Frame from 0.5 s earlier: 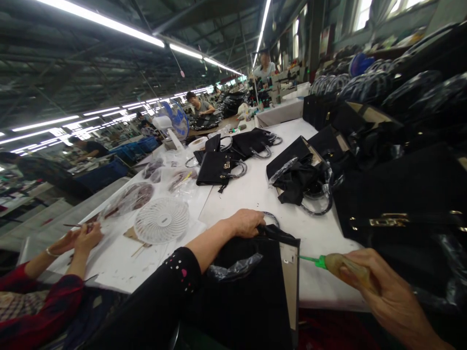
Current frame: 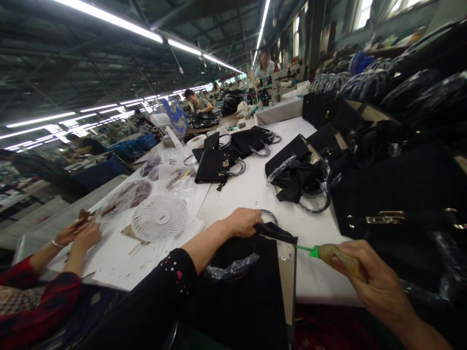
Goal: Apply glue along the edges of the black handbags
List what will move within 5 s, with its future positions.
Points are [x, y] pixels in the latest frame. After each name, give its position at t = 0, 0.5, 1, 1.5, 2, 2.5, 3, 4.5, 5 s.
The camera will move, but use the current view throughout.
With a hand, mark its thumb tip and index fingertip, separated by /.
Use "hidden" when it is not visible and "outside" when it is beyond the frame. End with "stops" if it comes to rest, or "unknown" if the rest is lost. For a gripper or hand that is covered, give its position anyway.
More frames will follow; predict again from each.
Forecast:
glue bottle with green nozzle: [338, 260] [341, 267] [338, 257] [337, 276] [337, 288] [341, 281] [340, 296] hidden hidden
black handbag with wrapped handles: [244, 289] [246, 290] [245, 288] [246, 289] [247, 288] [247, 288] [247, 289] [244, 286] [249, 260]
right hand: [342, 264]/[338, 258] [339, 264]/[334, 261] [340, 263]/[338, 259] [341, 274]/[337, 270] [337, 284]/[333, 284] [344, 288]/[337, 283] [345, 304]/[337, 298] unknown

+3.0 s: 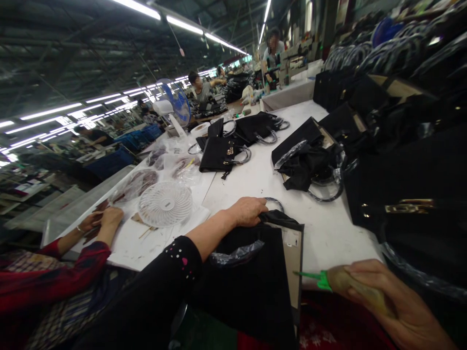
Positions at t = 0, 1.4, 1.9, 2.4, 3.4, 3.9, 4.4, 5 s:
glue bottle with green nozzle: [350, 286] hidden hidden hidden [342, 240] [342, 243] [346, 251] [347, 267]
black handbag with wrapped handles: [252, 274] [249, 271] [254, 247] [263, 231] [259, 229] [258, 234] stops
left hand: [263, 218]/[262, 219] [267, 225]/[263, 220] [259, 220]/[260, 216] [253, 205]/[256, 203] [252, 203]/[259, 201] [250, 208]/[260, 205] [251, 210]/[259, 207] [247, 215]/[256, 210]

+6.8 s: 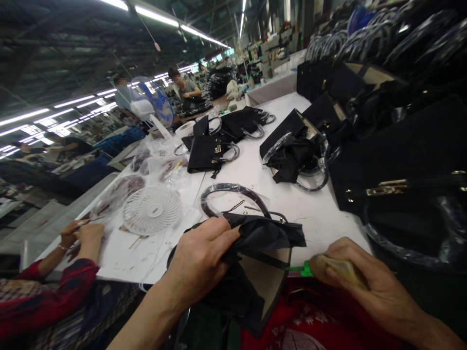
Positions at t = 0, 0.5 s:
left hand: [226, 246]/[243, 233] [222, 254]/[244, 239]

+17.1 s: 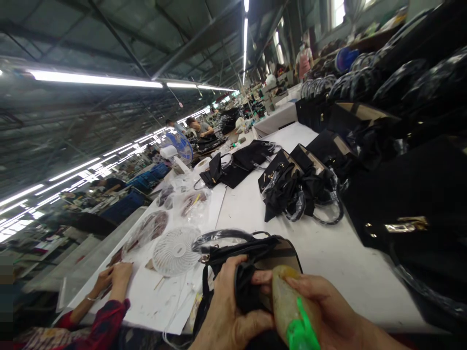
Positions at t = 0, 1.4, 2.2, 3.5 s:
glue bottle with green nozzle: [292, 309] [307, 272] [370, 284] [345, 271]
black handbag with wrapped handles: [252, 282] [241, 273] [241, 297] [263, 300]
right hand: [289, 282]/[260, 279] [308, 256]/[287, 249] [371, 262]/[357, 240] [342, 270]/[340, 270]

